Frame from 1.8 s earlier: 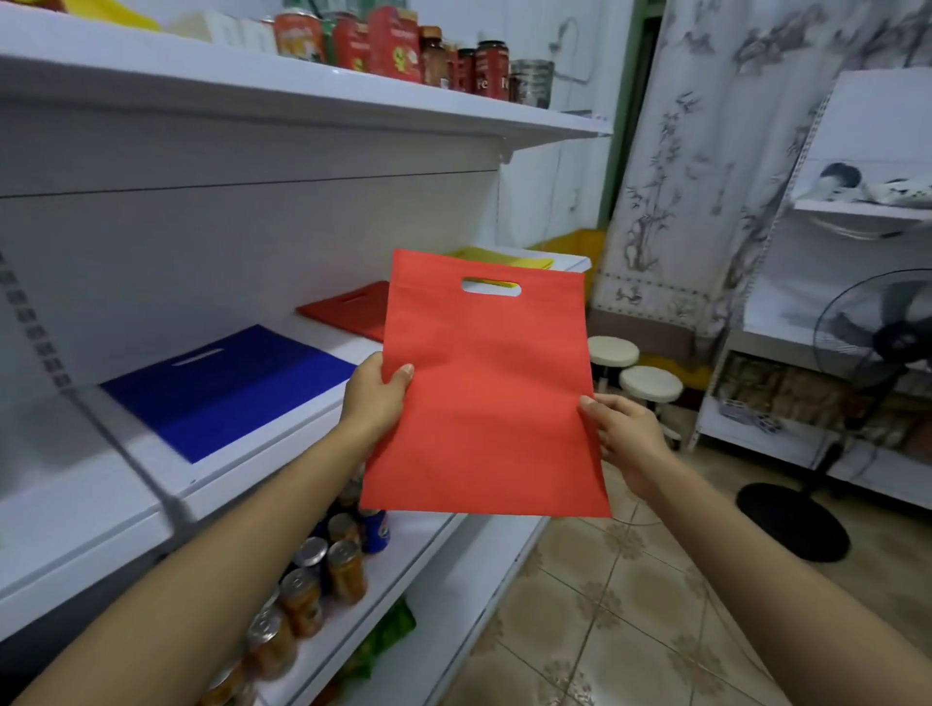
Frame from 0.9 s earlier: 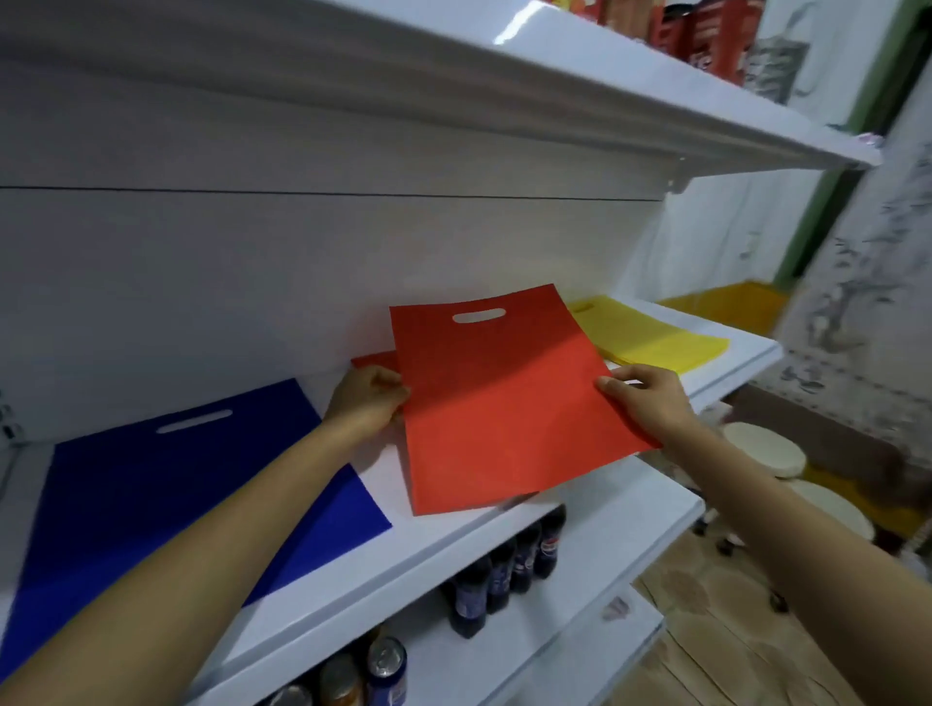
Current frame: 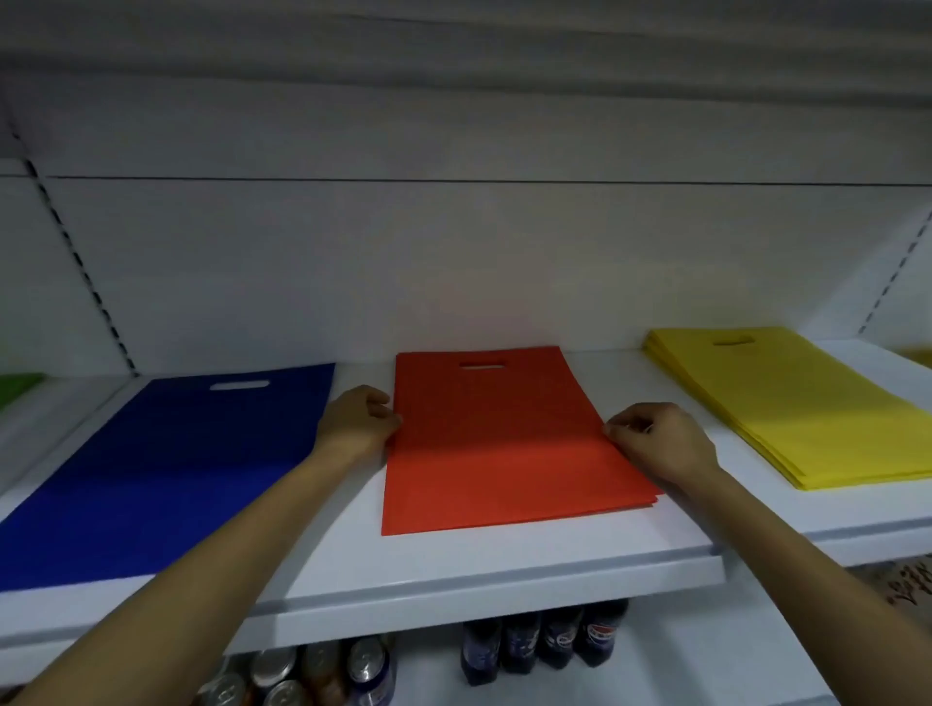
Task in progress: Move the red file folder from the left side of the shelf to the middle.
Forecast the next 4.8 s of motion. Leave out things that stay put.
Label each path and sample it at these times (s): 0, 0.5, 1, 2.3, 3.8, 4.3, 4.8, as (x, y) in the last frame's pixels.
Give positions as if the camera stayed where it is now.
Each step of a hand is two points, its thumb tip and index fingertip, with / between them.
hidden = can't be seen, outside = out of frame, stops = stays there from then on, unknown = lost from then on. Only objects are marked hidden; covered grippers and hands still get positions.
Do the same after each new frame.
red flat bag with cut-out handle: (502, 437) (486, 413) stops
left hand: (399, 418)/(388, 401) (395, 402)/(380, 385) outside unknown
right hand: (604, 425)/(606, 427) (585, 391)/(590, 392) (161, 421)/(180, 406) outside outside outside unknown

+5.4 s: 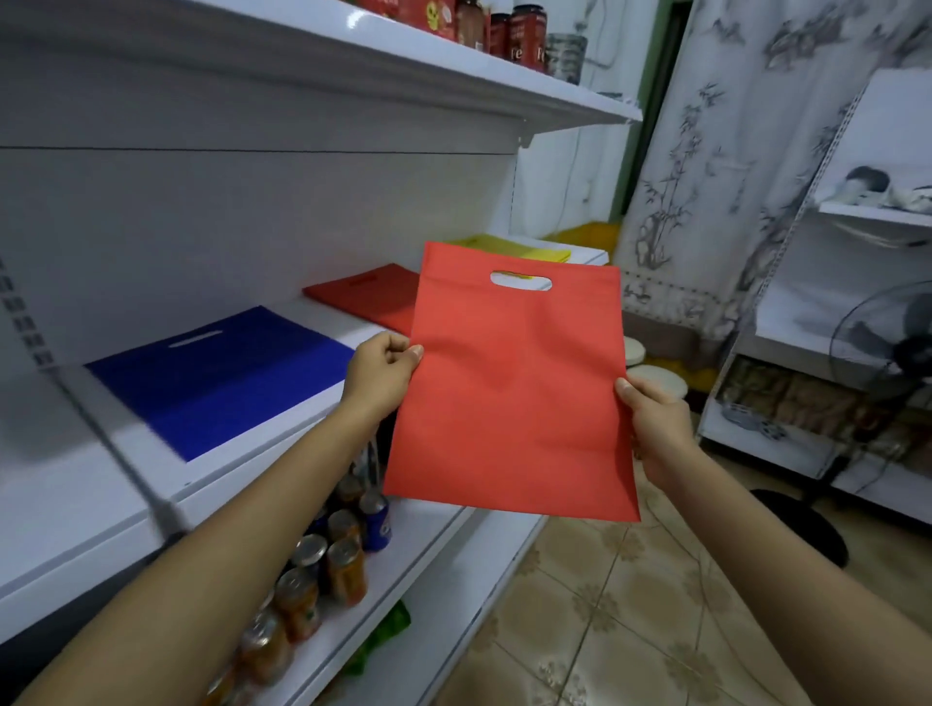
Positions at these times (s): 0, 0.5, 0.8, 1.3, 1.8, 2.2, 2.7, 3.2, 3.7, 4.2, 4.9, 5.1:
red flat bag with cut-out handle: (515, 383) (483, 305) (444, 296) (423, 285) (419, 294) (420, 294) (433, 289) stops
left hand: (417, 346)/(418, 356) (405, 280)/(406, 286) (361, 280)/(361, 284) (347, 287)/(345, 293) (350, 304)/(348, 311) (352, 300)/(339, 305) (331, 285)/(313, 278) outside unknown
right hand: (619, 378)/(615, 371) (553, 287)/(550, 292) (497, 269)/(497, 273) (449, 260)/(454, 266) (433, 278)/(440, 280) (436, 279)/(437, 280) (383, 252)/(379, 247) outside unknown

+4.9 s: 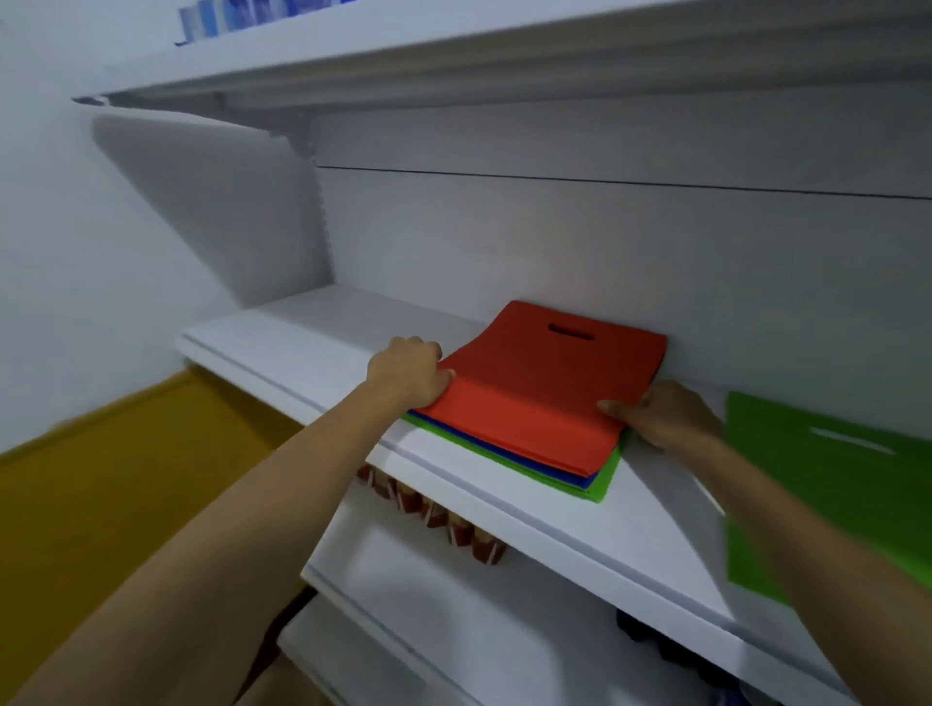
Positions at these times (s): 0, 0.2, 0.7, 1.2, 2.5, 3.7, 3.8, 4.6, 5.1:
red flat bag with cut-out handle: (542, 384) (545, 389) (558, 379) (588, 357) hidden hidden hidden hidden hidden
left hand: (452, 364)/(435, 355) (466, 363)/(455, 350) (475, 353)/(471, 338) (495, 329)/(495, 325) unknown
right hand: (594, 396)/(642, 419) (599, 403)/(633, 420) (633, 369)/(638, 366) (668, 358)/(664, 353) unknown

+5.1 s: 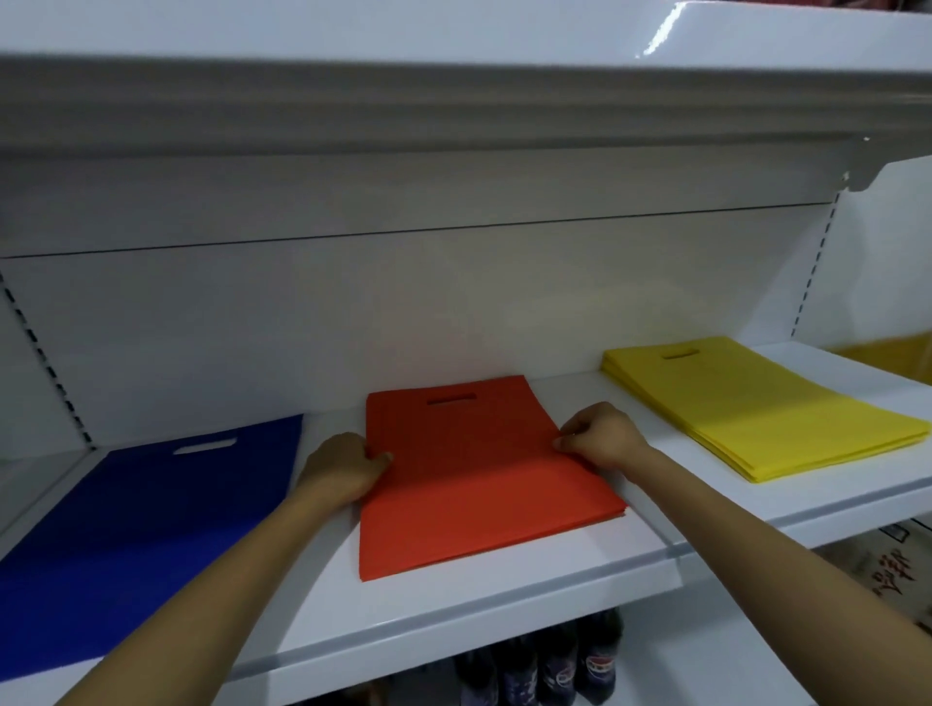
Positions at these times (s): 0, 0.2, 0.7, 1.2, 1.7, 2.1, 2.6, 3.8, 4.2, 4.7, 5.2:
red flat bag with cut-out handle: (475, 470) (465, 473) (474, 469) (473, 466) (484, 433) stops
left hand: (391, 448)/(369, 475) (383, 449)/(365, 471) (390, 448)/(375, 468) (388, 443)/(368, 451) (364, 429)/(341, 412) (36, 463)/(27, 439) unknown
right hand: (554, 442)/(561, 444) (544, 443)/(553, 441) (552, 443)/(564, 444) (552, 438)/(565, 428) (522, 407)/(533, 390) (241, 424)/(256, 397) outside outside outside outside outside

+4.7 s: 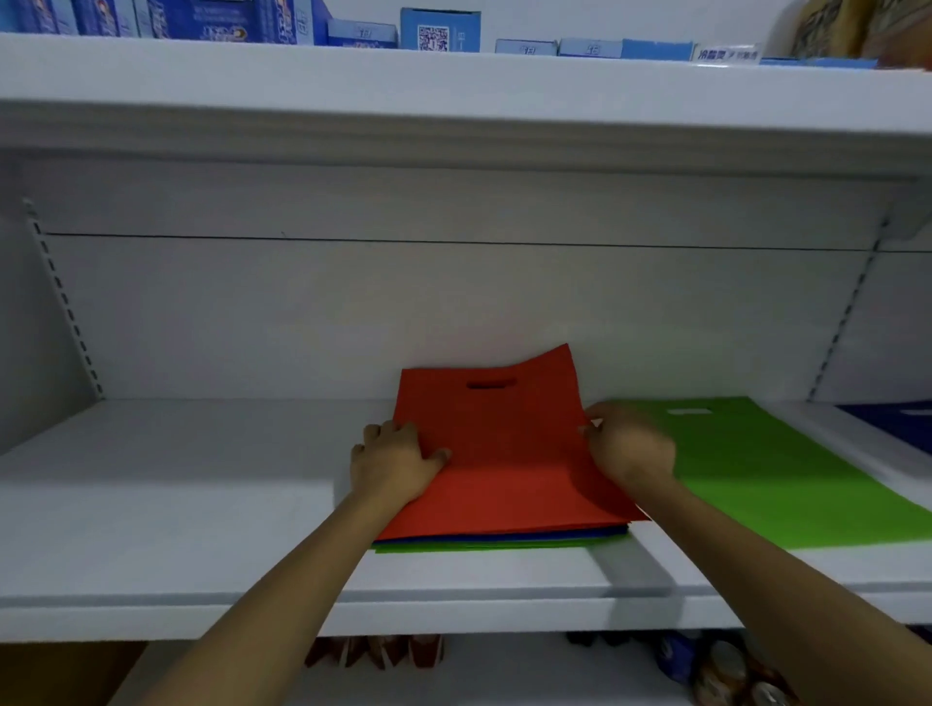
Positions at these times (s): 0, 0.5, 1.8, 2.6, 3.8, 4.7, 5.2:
red flat bag with cut-out handle: (498, 451) (550, 443) outside outside outside outside outside
left hand: (447, 444)/(415, 433) (465, 410)/(441, 390) outside outside outside outside outside
right hand: (584, 422)/(585, 412) (642, 430)/(642, 424) outside outside outside outside outside

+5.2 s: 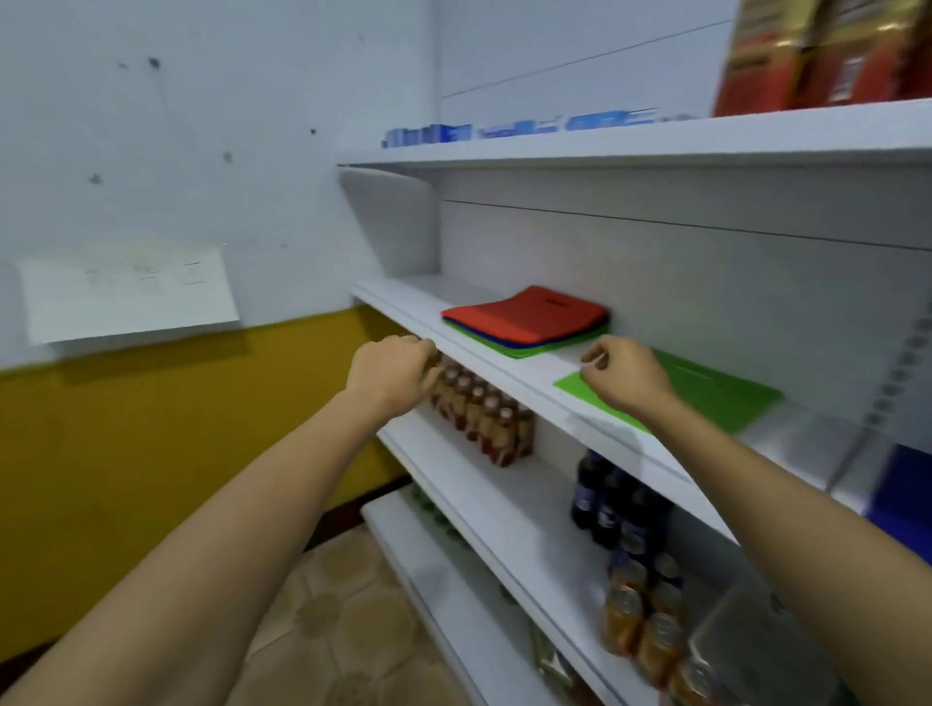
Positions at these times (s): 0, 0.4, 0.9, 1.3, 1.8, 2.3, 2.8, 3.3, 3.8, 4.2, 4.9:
red flat bag with cut-out handle: (527, 314) (527, 314) (527, 314) (527, 314) (521, 323) (534, 306) (596, 342) (808, 572) outside hidden outside
left hand: (436, 359)/(429, 351) (366, 340)/(362, 329) (438, 308)/(436, 301) (474, 300)/(474, 307) (501, 305)/(507, 300) (512, 293)/(516, 289) (578, 310)/(584, 312) (758, 449)/(756, 455) outside outside outside
right hand: (585, 372)/(581, 364) (489, 339)/(481, 339) (534, 307)/(538, 314) (548, 315)/(561, 330) (552, 332)/(563, 334) (566, 302)/(568, 301) (634, 355)/(637, 357) outside unknown

